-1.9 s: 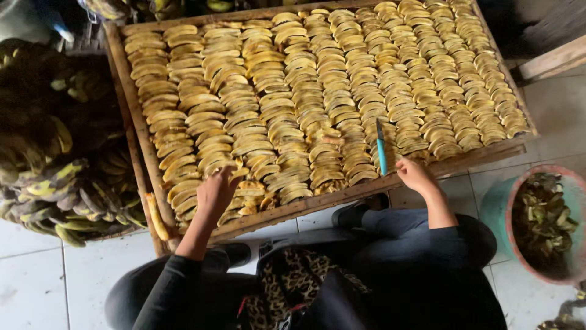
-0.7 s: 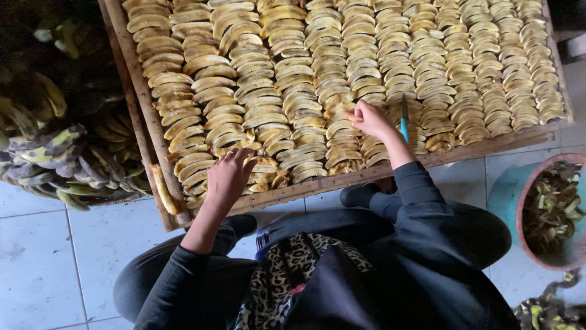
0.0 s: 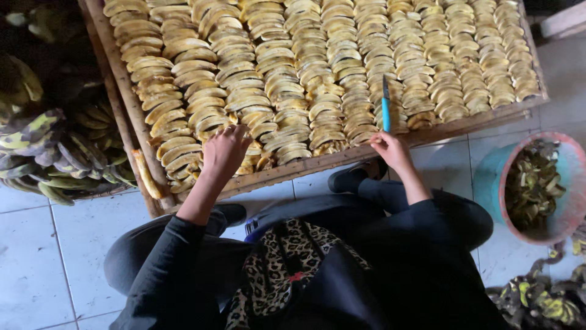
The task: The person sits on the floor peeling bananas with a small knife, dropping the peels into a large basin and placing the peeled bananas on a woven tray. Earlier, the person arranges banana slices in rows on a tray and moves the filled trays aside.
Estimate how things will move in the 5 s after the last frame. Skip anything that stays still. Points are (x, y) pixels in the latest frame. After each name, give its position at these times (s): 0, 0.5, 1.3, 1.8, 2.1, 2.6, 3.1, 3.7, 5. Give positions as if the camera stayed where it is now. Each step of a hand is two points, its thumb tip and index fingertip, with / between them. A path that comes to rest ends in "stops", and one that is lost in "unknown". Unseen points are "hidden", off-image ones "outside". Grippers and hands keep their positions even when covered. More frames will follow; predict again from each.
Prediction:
bamboo tray filled with banana slices: (313, 64) (313, 64) (313, 64) (313, 64) (313, 64) (313, 64) (313, 64) (343, 53) (330, 66)
left hand: (250, 140)/(244, 131) (251, 142)/(247, 132) (263, 166)/(262, 169) (206, 195)/(226, 172) (195, 186)/(210, 156) (210, 192)/(220, 169) (235, 187)/(245, 194) (146, 117)/(145, 130) (143, 123)/(146, 121)
right hand: (371, 145)/(372, 139) (370, 143)/(369, 141) (349, 156)/(349, 166) (340, 152)/(335, 147) (338, 149)/(332, 145) (348, 153)/(340, 148) (344, 153)/(342, 150) (346, 155)/(344, 154) (357, 148)/(356, 146)

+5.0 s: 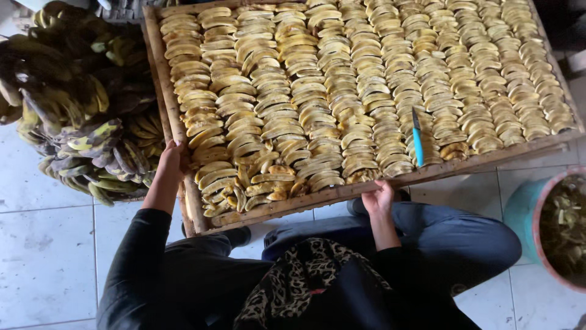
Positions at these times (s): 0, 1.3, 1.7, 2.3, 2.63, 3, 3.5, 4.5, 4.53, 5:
bamboo tray filled with banana slices: (357, 96) (361, 83) (362, 76) (338, 84) (346, 77) (346, 71) (344, 78) stops
small knife with turquoise handle: (417, 138) (417, 138) (417, 138) (417, 138) (417, 138) (417, 138) (417, 138) (308, 184) (309, 182) (324, 180)
whole peeled banana: (189, 195) (189, 195) (189, 195) (239, 190) (262, 188) hidden hidden hidden hidden hidden
left hand: (182, 138)/(186, 135) (160, 71)/(193, 75) (167, 72)/(184, 77) (163, 69)/(184, 72) (170, 71)/(187, 78) (173, 73)/(187, 77) (175, 77)/(185, 86) (176, 74)/(184, 86) (176, 73)/(184, 86) (166, 77)/(190, 99)
right hand: (379, 176)/(378, 175) (377, 170)/(376, 172) (363, 169)/(359, 176) (189, 208)/(185, 195) (275, 191)/(274, 176) (351, 164)/(357, 156) (403, 159)/(416, 160) (322, 202)/(313, 186) (320, 199)/(312, 183) (369, 156)/(362, 151)

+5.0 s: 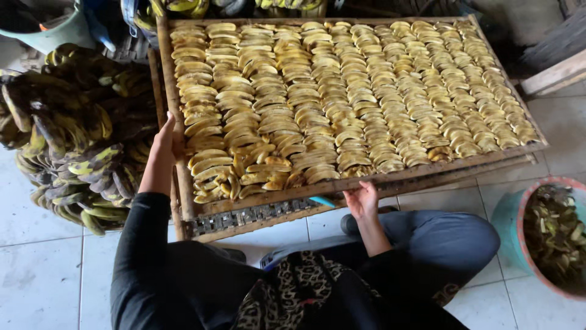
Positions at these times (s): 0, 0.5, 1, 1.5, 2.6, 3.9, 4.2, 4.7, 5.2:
bamboo tray filled with banana slices: (339, 105) (350, 104) (351, 108) (347, 107) (355, 109) (340, 120) (344, 115) (347, 123) (337, 127)
left hand: (172, 110)/(193, 130) (273, 227)/(277, 219) (331, 170)/(364, 170) (338, 163)/(353, 161) (334, 162)/(346, 160) (339, 202)/(340, 206) (319, 201)/(333, 200) (298, 208)/(319, 200) (303, 218)/(324, 208)
right hand: (364, 178)/(357, 173) (364, 176)/(355, 169) (367, 176)/(358, 170) (365, 179)/(357, 169) (360, 183)/(353, 175) (386, 127)/(391, 113) (380, 121)/(389, 108) (386, 133)/(395, 125) (372, 31)/(371, 31)

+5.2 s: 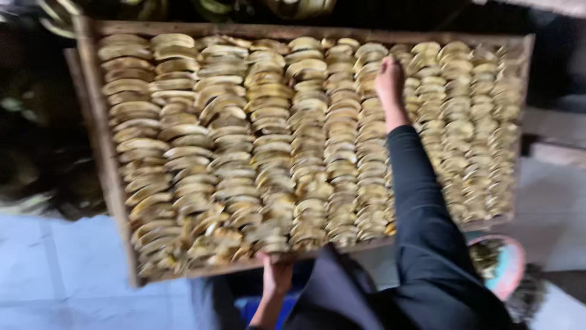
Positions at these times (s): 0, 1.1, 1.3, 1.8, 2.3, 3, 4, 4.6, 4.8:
bamboo tray filled with banana slices: (311, 147) (308, 147) (309, 148) (287, 152) (279, 139) (287, 144) (209, 159) (95, 207) (101, 224)
left hand: (254, 250)/(277, 236) (258, 249)/(280, 239) (257, 248)/(285, 243) (248, 258)/(278, 245) (249, 243)/(270, 227) (228, 251)/(243, 230) (146, 324)/(170, 286) outside/(128, 326) outside
right hand: (379, 52)/(378, 50) (382, 37)/(370, 24) (376, 33)/(371, 24) (379, 35)/(379, 21) (388, 34)/(384, 24) outside/(387, 0) outside outside outside

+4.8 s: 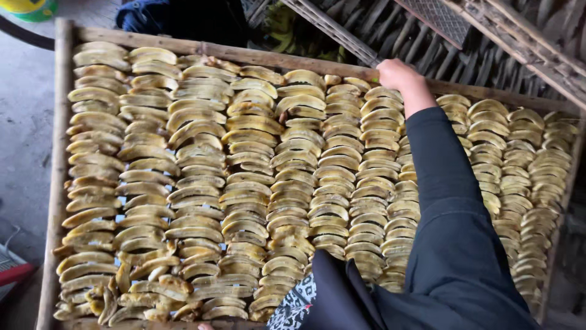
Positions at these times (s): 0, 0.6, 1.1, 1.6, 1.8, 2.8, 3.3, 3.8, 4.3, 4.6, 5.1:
bamboo tray filled with banana slices: (302, 197) (292, 182) (296, 187) (335, 198) (350, 205) (354, 208) (365, 211) (373, 213) (382, 212) (383, 211) (377, 203)
left hand: (193, 306)/(213, 287) (183, 321)/(206, 299) (184, 289)/(206, 279) (184, 299)/(209, 290) (215, 311)/(222, 305) (238, 285)/(247, 289) (247, 281)/(254, 279) (245, 279)/(251, 282) (259, 291)/(270, 286) (271, 312)/(272, 313) (281, 303)/(276, 297)
right hand: (380, 74)/(374, 73) (395, 74)/(387, 73) (391, 122)/(380, 96) outside outside outside outside outside outside outside outside/(509, 317)

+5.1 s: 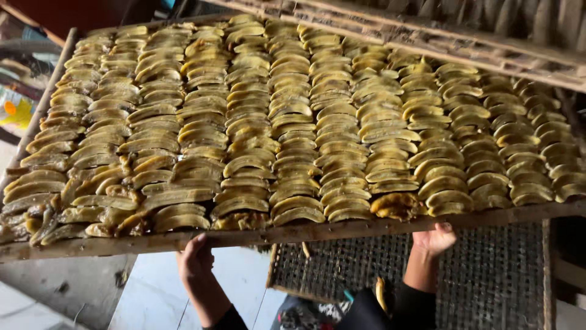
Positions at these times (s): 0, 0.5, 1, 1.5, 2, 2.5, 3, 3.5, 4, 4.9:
bamboo tray filled with banana slices: (288, 128) (311, 115) (317, 106) (313, 109) (314, 114) (313, 110) (327, 107) hidden hidden hidden
left hand: (200, 237)/(199, 234) (210, 206)/(212, 205) (206, 200)/(213, 192) (217, 196)/(218, 196) (218, 205)/(216, 201) (190, 216)/(205, 204) (336, 243)/(337, 238) (317, 259)/(317, 255) (307, 263)/(307, 256) (340, 262)/(343, 253)
right hand: (442, 227)/(453, 197) (430, 217)/(443, 192) (433, 212)/(443, 183) (452, 201)/(450, 184) (461, 212)/(458, 187) (446, 212)/(442, 188) (406, 239)/(402, 228) (407, 258)/(405, 253) (431, 292)/(433, 285) (494, 312)/(500, 310)

